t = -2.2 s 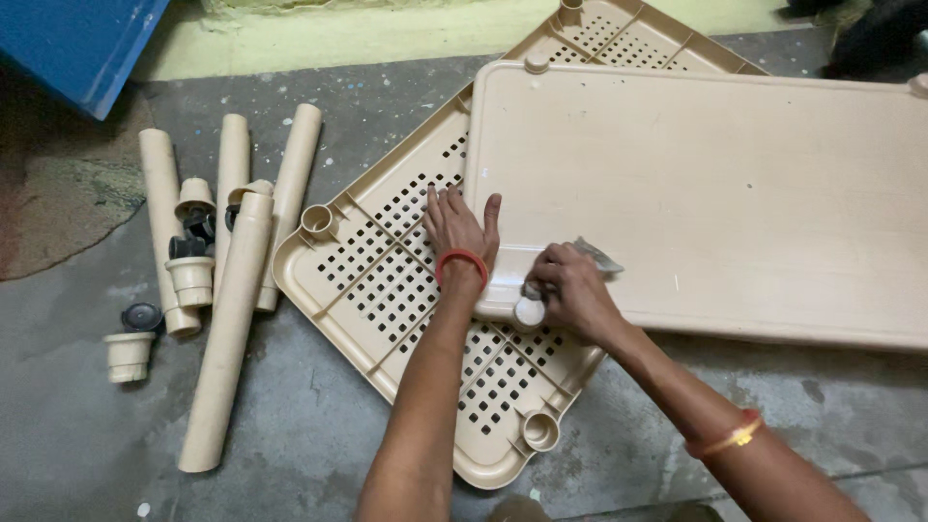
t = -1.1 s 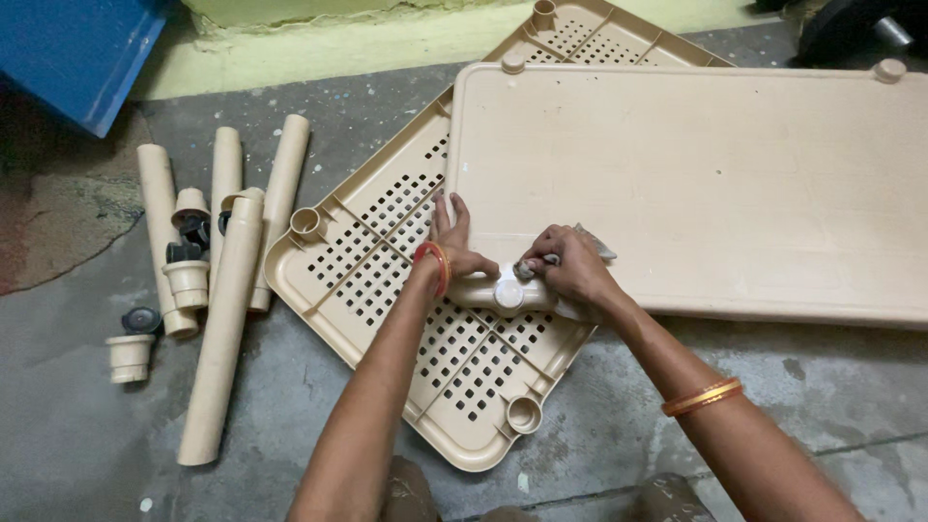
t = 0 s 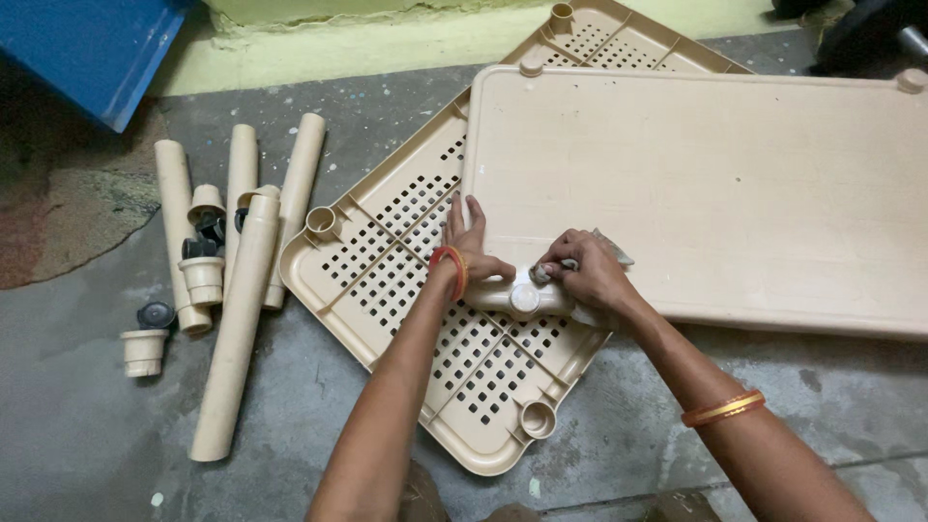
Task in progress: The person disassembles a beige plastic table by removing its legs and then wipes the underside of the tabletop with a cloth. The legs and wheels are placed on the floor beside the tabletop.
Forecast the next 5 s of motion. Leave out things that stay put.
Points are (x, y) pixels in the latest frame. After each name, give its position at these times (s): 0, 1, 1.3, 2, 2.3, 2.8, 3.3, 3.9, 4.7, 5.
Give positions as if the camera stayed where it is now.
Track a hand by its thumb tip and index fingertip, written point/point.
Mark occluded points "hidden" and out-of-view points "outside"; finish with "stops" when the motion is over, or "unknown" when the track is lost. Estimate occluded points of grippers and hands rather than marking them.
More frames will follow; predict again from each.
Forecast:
grey cloth: (609, 252) (534, 237) (568, 232) (530, 227) (517, 230) (534, 227) (544, 234) (528, 249) (540, 257) (543, 205)
solid beige plastic tabletop: (716, 197) (703, 195) (699, 194) (689, 193) (691, 197) (692, 189) (718, 181) (694, 190) (700, 211) (699, 204)
left hand: (512, 281)/(466, 195) (472, 199)/(450, 189) (469, 199)/(449, 192) (435, 202)/(454, 197) (440, 203)/(463, 202) (456, 200)/(465, 201) (439, 224)/(455, 229) (395, 247)/(475, 258) (401, 236)/(480, 257) (412, 224)/(481, 256)
right hand: (545, 270)/(538, 270) (482, 287)/(480, 286) (529, 278)/(513, 275) (474, 251)/(466, 246) (485, 292)/(485, 289) (489, 263)/(478, 263) (519, 205)/(516, 201) (482, 317)/(477, 305) (490, 305)/(478, 290) (485, 233)/(475, 226)

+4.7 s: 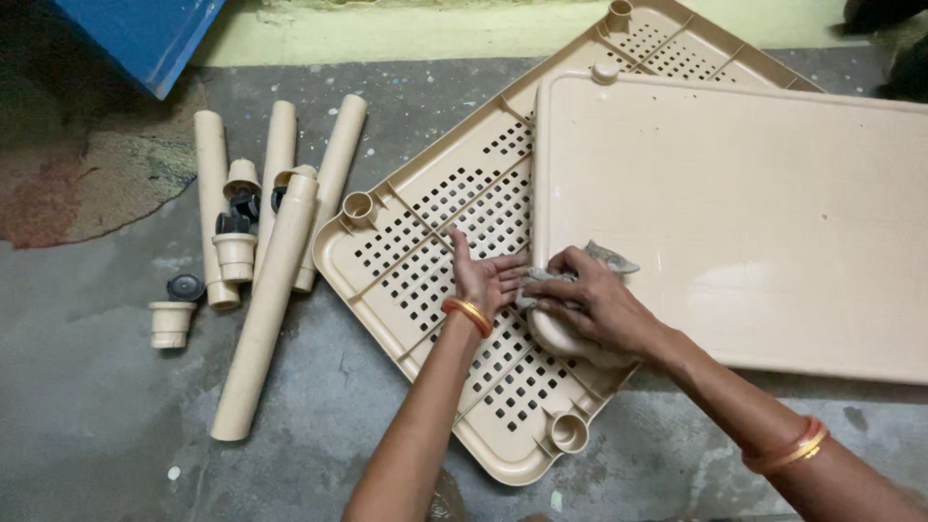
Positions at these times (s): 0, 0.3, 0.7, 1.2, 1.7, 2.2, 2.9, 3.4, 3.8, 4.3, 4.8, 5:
grey cloth: (597, 262) (600, 207) (613, 198) (647, 197) (629, 232) (603, 156) (536, 213) (521, 237) (522, 220) (521, 209) (529, 195) (529, 196)
solid beige plastic tabletop: (780, 226) (781, 218) (792, 219) (806, 221) (798, 223) (786, 217) (811, 244) (784, 228) (779, 226) (773, 227) (782, 227) (784, 222)
left hand: (445, 229)/(522, 256) (460, 217)/(522, 254) (503, 212)/(530, 241) (588, 260)/(533, 202) (574, 264)/(520, 217) (567, 267)/(513, 234) (527, 195)/(518, 174) (536, 234)/(526, 228) (533, 202)/(534, 196) (531, 191)/(534, 190) (534, 189)/(535, 189) (530, 198)/(534, 200)
right hand: (541, 308)/(527, 291) (535, 231)/(525, 223) (545, 199)/(540, 185) (583, 190)/(573, 174) (582, 267)/(552, 244) (544, 173)/(527, 164) (569, 201)/(553, 168) (578, 217)/(585, 176) (576, 218)/(585, 177) (576, 218)/(584, 176) (576, 197)/(590, 157) (575, 195)/(591, 153)

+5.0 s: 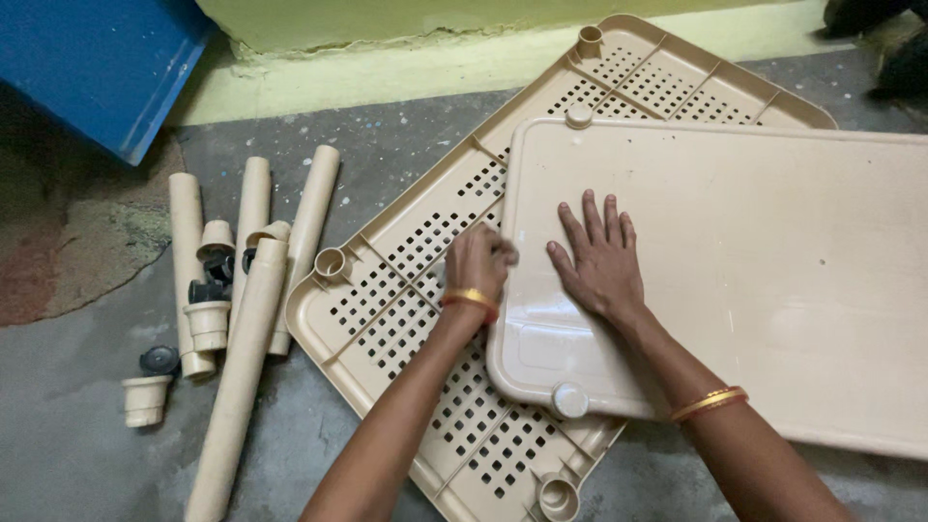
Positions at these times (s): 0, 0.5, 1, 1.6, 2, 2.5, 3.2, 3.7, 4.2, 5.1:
grey cloth: (505, 254) (507, 218) (497, 233) (446, 252) (454, 239) (454, 289) (472, 279) (588, 238) (562, 205) (548, 213)
solid beige plastic tabletop: (766, 281) (763, 281) (762, 283) (760, 281) (761, 285) (764, 282) (782, 293) (787, 273) stops
left hand: (506, 255)/(510, 257) (514, 212)/(513, 207) (508, 216)/(503, 209) (507, 236)/(508, 234) (511, 244)/(513, 247) (525, 289)/(526, 290) (549, 275)/(544, 272) (579, 140)/(587, 185) (519, 222)/(493, 197) (514, 219)/(496, 191)
right hand: (553, 249)/(566, 205) (548, 250)/(562, 208) (547, 248)/(562, 205) (546, 248)/(558, 207) (546, 248)/(559, 206) (544, 248)/(557, 206) (561, 288)/(567, 239) (603, 174)/(593, 155) (534, 233)/(529, 210) (542, 226)/(535, 211)

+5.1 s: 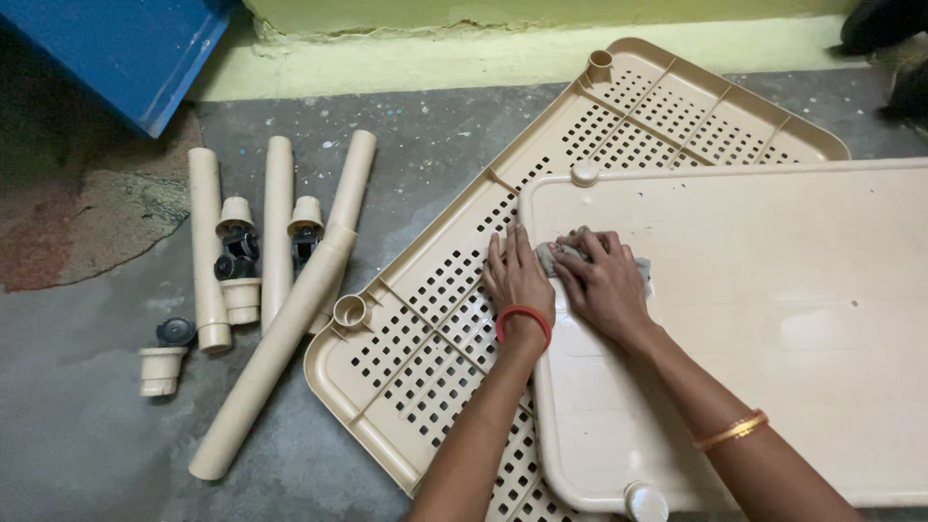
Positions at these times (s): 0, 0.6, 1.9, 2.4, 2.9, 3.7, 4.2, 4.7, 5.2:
grey cloth: (568, 258) (577, 244) (591, 194) (587, 197) (574, 203) (568, 211) (582, 223) (579, 190) (592, 253)
left hand: (533, 259)/(516, 227) (532, 255)/(519, 227) (534, 254)/(500, 236) (536, 254)/(498, 231) (536, 254)/(482, 229) (536, 258)/(480, 232) (539, 259)/(489, 229) (528, 252)/(482, 232) (519, 257)/(475, 233)
right hand: (561, 272)/(555, 254) (564, 256)/(546, 232) (535, 195)/(520, 178) (535, 216)/(520, 194) (527, 236)/(514, 227) (524, 237)/(513, 229) (533, 257)/(505, 238) (530, 202)/(509, 188) (530, 282)/(520, 259)

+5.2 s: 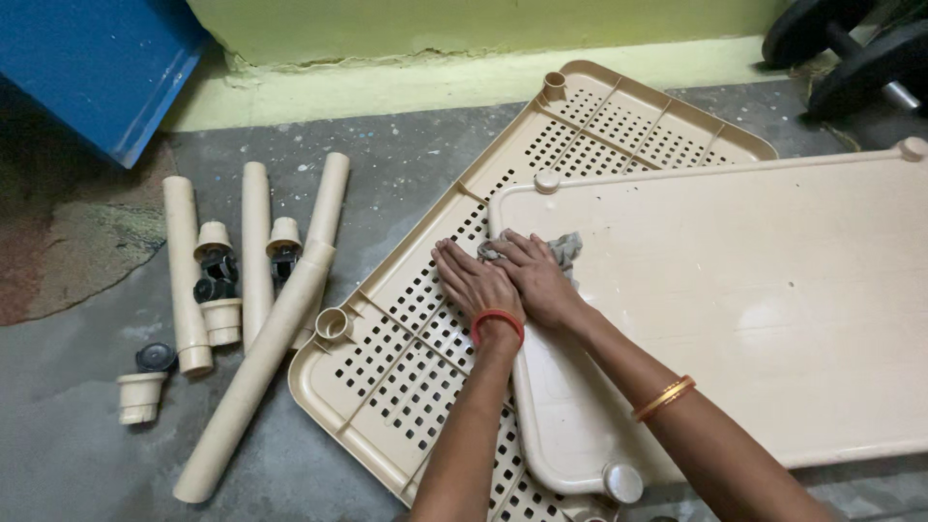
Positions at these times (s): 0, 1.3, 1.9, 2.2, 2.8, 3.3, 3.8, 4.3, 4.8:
grey cloth: (554, 251) (576, 263) (564, 196) (566, 210) (587, 214) (559, 205) (575, 268) (571, 246) (578, 347)
left hand: (486, 260)/(442, 239) (489, 258)/(450, 237) (486, 255)/(453, 238) (488, 257)/(453, 237) (487, 259)/(453, 238) (486, 257)/(457, 238) (487, 260)/(462, 236) (500, 263)/(490, 243) (497, 263)/(489, 247)
right hand: (498, 283)/(488, 262) (525, 291)/(517, 279) (504, 189)/(504, 184) (503, 216)/(503, 210) (524, 209)/(530, 204) (496, 195)/(501, 192) (515, 292)/(514, 281) (511, 249)/(511, 239) (527, 384)/(525, 373)

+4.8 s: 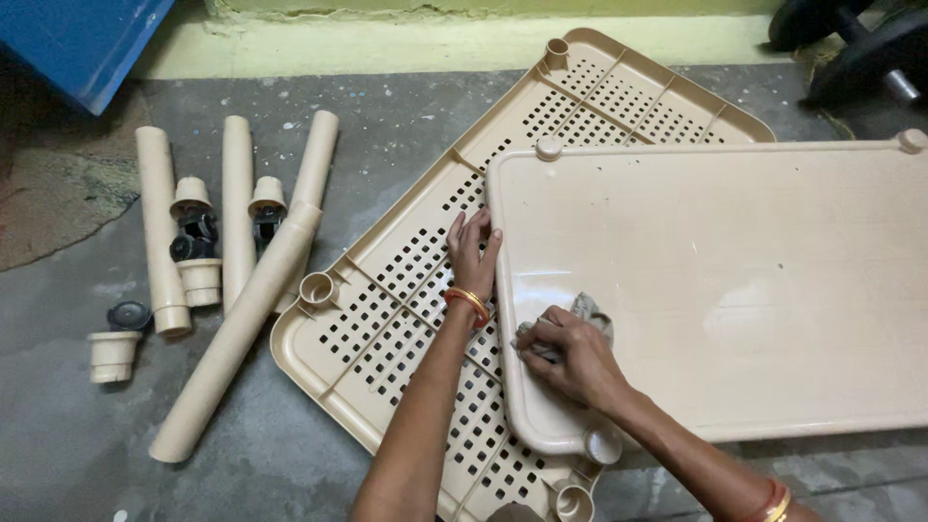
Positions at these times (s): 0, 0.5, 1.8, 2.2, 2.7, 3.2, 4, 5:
grey cloth: (580, 319) (577, 254) (569, 176) (578, 271) (568, 200) (607, 273) (645, 169) (627, 199)
solid beige plastic tabletop: (737, 290) (741, 289) (733, 263) (749, 285) (750, 277) (743, 281) (751, 275) (773, 293)
left hand: (501, 233)/(493, 218) (496, 234)/(490, 221) (492, 231)/(499, 221) (497, 227)/(508, 227) (512, 234)/(514, 243) (521, 240)/(488, 216) (556, 219)/(513, 191) (532, 169)/(538, 210)
right hand: (528, 353)/(525, 342) (509, 264)/(517, 256) (505, 185)/(501, 170) (525, 300)/(509, 269) (523, 203)/(516, 178) (547, 294)/(547, 267) (600, 159)/(618, 130) (613, 169)/(607, 152)

